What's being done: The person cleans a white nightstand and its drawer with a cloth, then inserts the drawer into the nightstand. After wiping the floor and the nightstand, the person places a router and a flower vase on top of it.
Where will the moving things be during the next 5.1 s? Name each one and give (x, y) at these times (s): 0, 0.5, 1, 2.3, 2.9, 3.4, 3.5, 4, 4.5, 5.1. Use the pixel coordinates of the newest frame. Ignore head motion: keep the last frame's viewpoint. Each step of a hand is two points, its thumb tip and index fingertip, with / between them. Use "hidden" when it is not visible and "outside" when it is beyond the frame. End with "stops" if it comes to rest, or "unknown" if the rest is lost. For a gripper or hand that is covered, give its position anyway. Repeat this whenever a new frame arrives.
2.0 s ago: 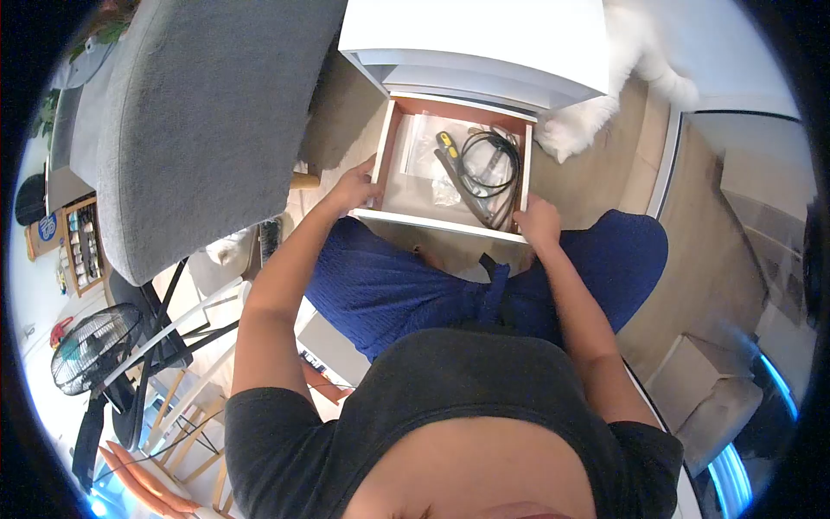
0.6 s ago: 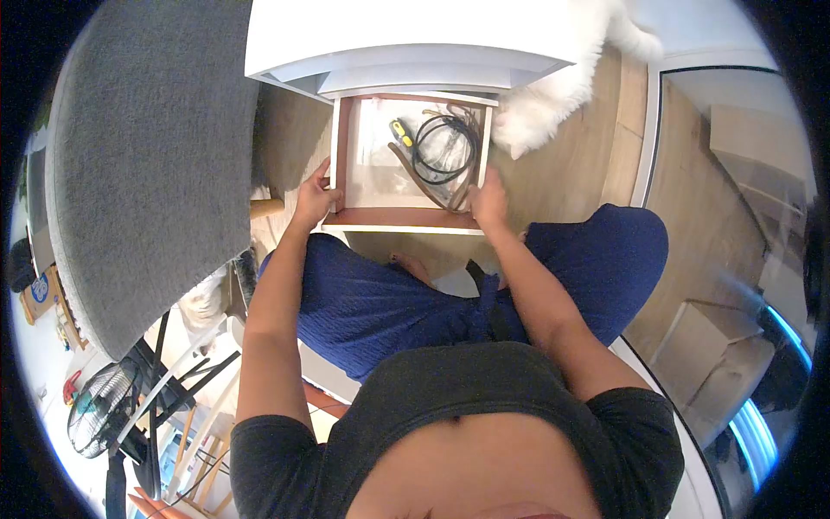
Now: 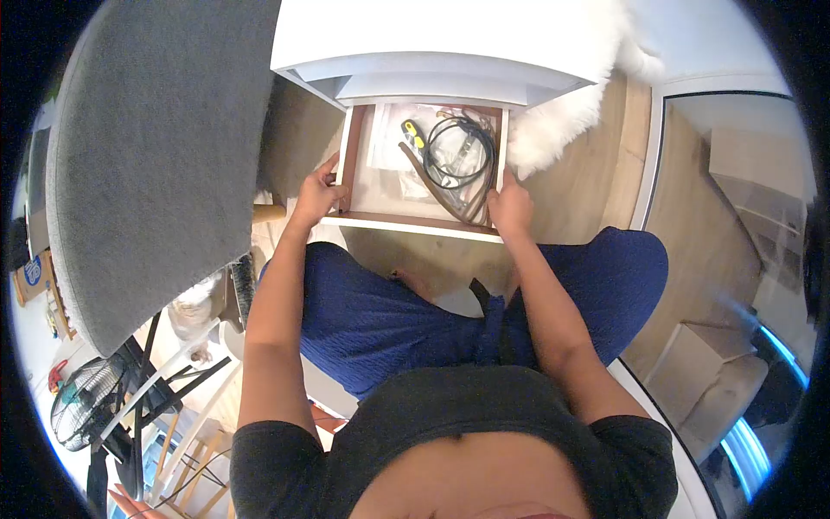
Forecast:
white drawer with black cable: (420, 169) (428, 152) (427, 152) (429, 142) (428, 140) (430, 127) (430, 122) (428, 112) (441, 113) (441, 113)
left hand: (344, 192)/(340, 153) (359, 174)/(349, 137) (353, 166)/(330, 162) (351, 160)/(358, 160) (351, 154)/(361, 155) (324, 115)/(348, 126) (317, 114)/(345, 125) (310, 94)/(343, 107) (269, 190)/(271, 190) (279, 364)/(295, 352)
right hand: (494, 192)/(506, 169) (499, 159)/(510, 137) (502, 168)/(518, 150) (390, 143)/(387, 135) (479, 177)/(496, 160) (498, 139)/(520, 124) (499, 130)/(525, 112) (499, 121)/(513, 110) (473, 169)/(472, 164) (248, 276)/(235, 270)

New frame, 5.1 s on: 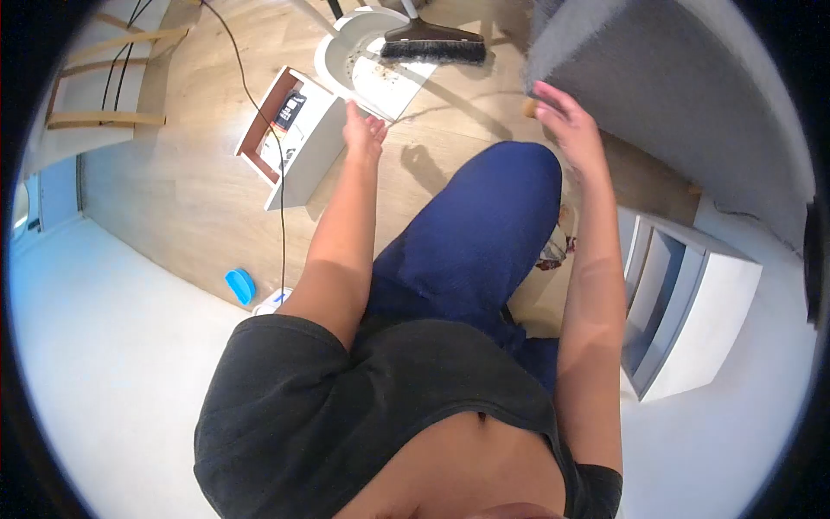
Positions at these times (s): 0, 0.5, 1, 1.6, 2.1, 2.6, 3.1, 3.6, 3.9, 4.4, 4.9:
white drawer with screwdrivers and glue tube: (293, 139) (293, 139) (299, 140) (318, 188) (309, 344) outside outside outside (296, 512) outside outside
left hand: (353, 97)/(362, 110) (301, 132)/(320, 135) (307, 163)/(319, 159) (314, 258)/(321, 252) (302, 384)/(313, 369) (235, 495)/(253, 479) (202, 516)/(219, 497) (193, 475)/(217, 448) (190, 465)/(219, 441) (177, 475)/(192, 470) (178, 496)/(196, 481)
right hand: (540, 110)/(539, 85) (424, 111)/(423, 102) (412, 118)/(410, 109) (372, 185)/(433, 119) (428, 340)/(523, 241) (372, 508)/(492, 488) (364, 515)/(455, 499) (323, 500)/(420, 497) (321, 486)/(409, 493) (316, 509)/outside outside/(407, 517)

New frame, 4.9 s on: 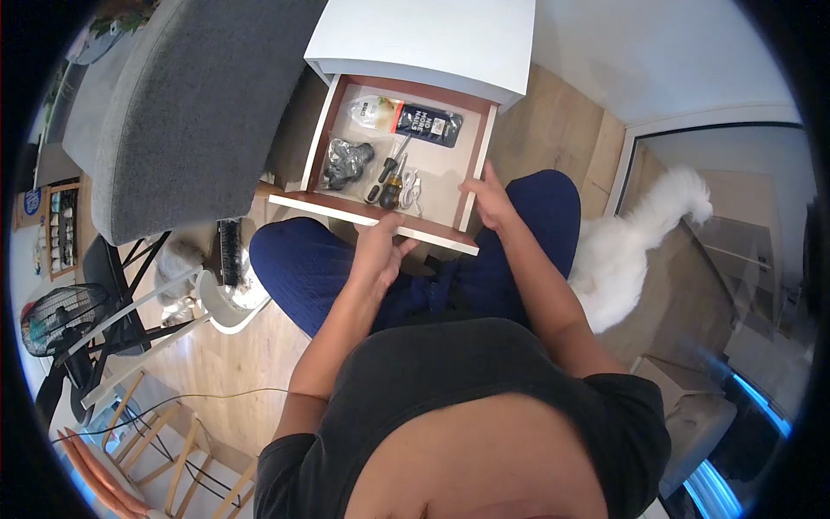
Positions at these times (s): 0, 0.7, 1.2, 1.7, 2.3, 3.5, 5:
white drawer with screwdrivers and glue tube: (394, 156) (392, 146) (403, 123) (535, 162) stops
white nightstand: (425, 36) (425, 36) (425, 36) (419, 78) (428, 75) (590, 119) (590, 119)
orange and patterned cloth: hidden (373, 249) (373, 249) (373, 249) (373, 249) (376, 200) (515, 111)
left hand: (399, 214)/(396, 206) (416, 172)/(386, 167) (355, 124)/(389, 129) (274, 95)/(278, 84) (288, 84)/(308, 79) (297, 123)/(302, 113) (369, 128)/(381, 123)
right hand: (462, 185)/(469, 155) (514, 145)/(541, 124) (513, 124)/(514, 100) (506, 119)/(523, 93) (523, 137)/(532, 118) (397, 219)/(398, 213) (477, 84)/(483, 65)

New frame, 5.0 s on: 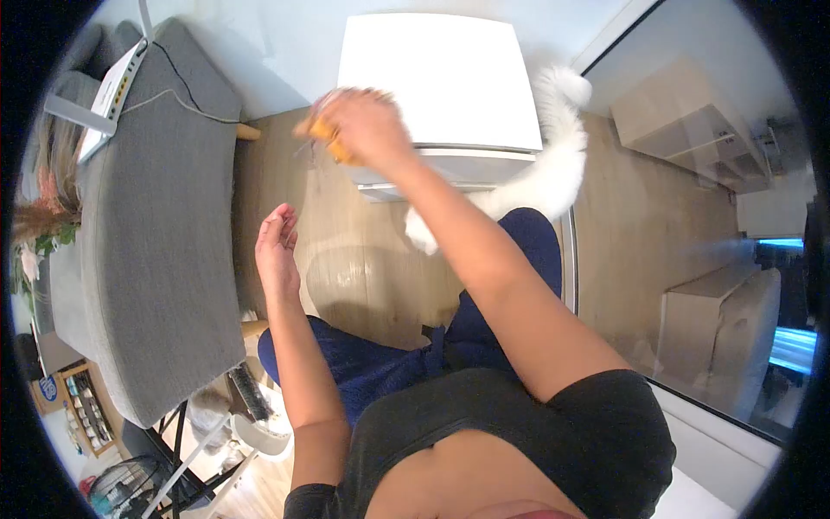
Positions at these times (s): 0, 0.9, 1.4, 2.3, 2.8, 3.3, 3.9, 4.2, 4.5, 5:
orange and patterned cloth: (331, 132) (488, 42) (424, 23) (555, 92) (571, 92) (567, 158) (536, 172) (408, 179) (539, 156) (490, 162)
left hand: (276, 215)/(284, 206) (336, 137)/(331, 136) (338, 140)/(334, 138) (335, 133)/(333, 128) (339, 133)/(335, 130) (368, 128)/(358, 125) stops
right hand: (334, 132)/(331, 115) (479, 70)/(472, 64) (420, 30)/(422, 20) (506, 124)/(501, 108) (558, 73)/(556, 77) (549, 153)/(560, 141) (543, 172)/(547, 175) (393, 199)/(398, 181) (524, 165)/(536, 165) (471, 189)/(489, 179)

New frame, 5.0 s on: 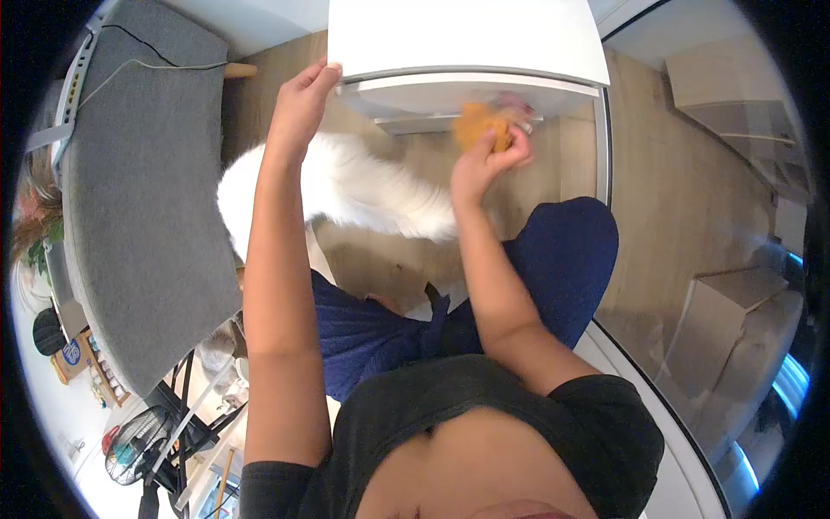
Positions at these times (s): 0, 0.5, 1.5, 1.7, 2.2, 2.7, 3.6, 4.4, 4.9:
orange and patterned cloth: (489, 123) (406, 123) (405, 151) (538, 139) (280, 135) (317, 85) (342, 96) (322, 46) hidden
fluffy white cat: (324, 182) (324, 182) (324, 182) (324, 182) (324, 182) (324, 182) (324, 182) (324, 182) (237, 119)
left hand: (337, 64)/(337, 62) (335, 64)/(329, 63) (335, 63)/(329, 60) (339, 62)/(334, 56) (194, 189)/(196, 164) (167, 228)/(163, 216) (135, 263)/(129, 253) (178, 199)/(180, 194) (242, 145)/(256, 143)
right hand: (484, 137)/(508, 127) (402, 132)/(399, 121) (414, 152)/(415, 138) (519, 143)/(537, 136) (317, 132)/(289, 120) (320, 67)/(322, 63) (346, 79)/(349, 73) (325, 38)/(328, 29) (282, 65)/(275, 80)

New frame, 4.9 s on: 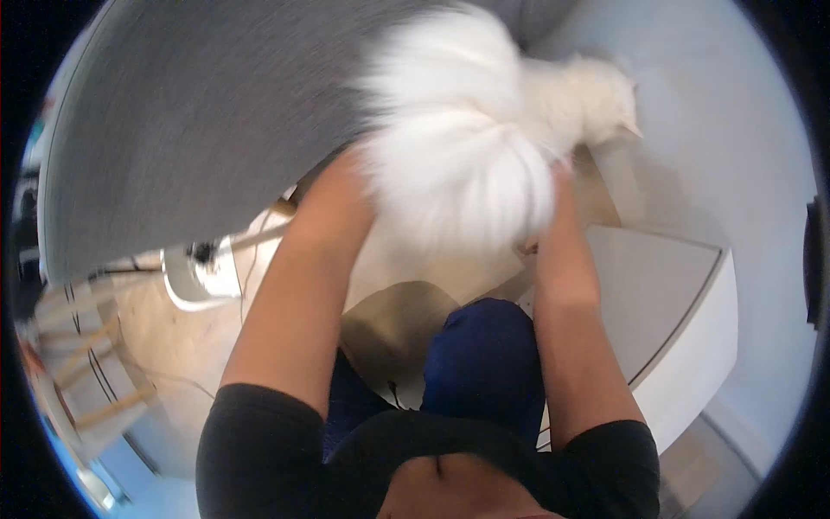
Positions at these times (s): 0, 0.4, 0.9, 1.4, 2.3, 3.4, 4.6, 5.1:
orange and patterned cloth: hidden hidden hidden hidden hidden (570, 182) (566, 190) (531, 157)
fluffy white cat: (499, 130) (475, 203) (281, 319) (244, 401) (194, 370) (193, 333) stops
left hand: (437, 119)/(444, 128) (434, 135)/(449, 148) (272, 316)/(309, 293) (244, 433)/(257, 413) (210, 382)/(198, 371) (413, 231)/(415, 222) (440, 190)/(443, 179) (442, 191)/(443, 159)
right hand: (572, 125)/(539, 110) (527, 151)/(492, 149) (285, 273)/(272, 290) (209, 367)/(213, 387) (190, 319)/(194, 315) (587, 191)/(597, 183) (554, 193)/(568, 181) (522, 166)/(531, 147)

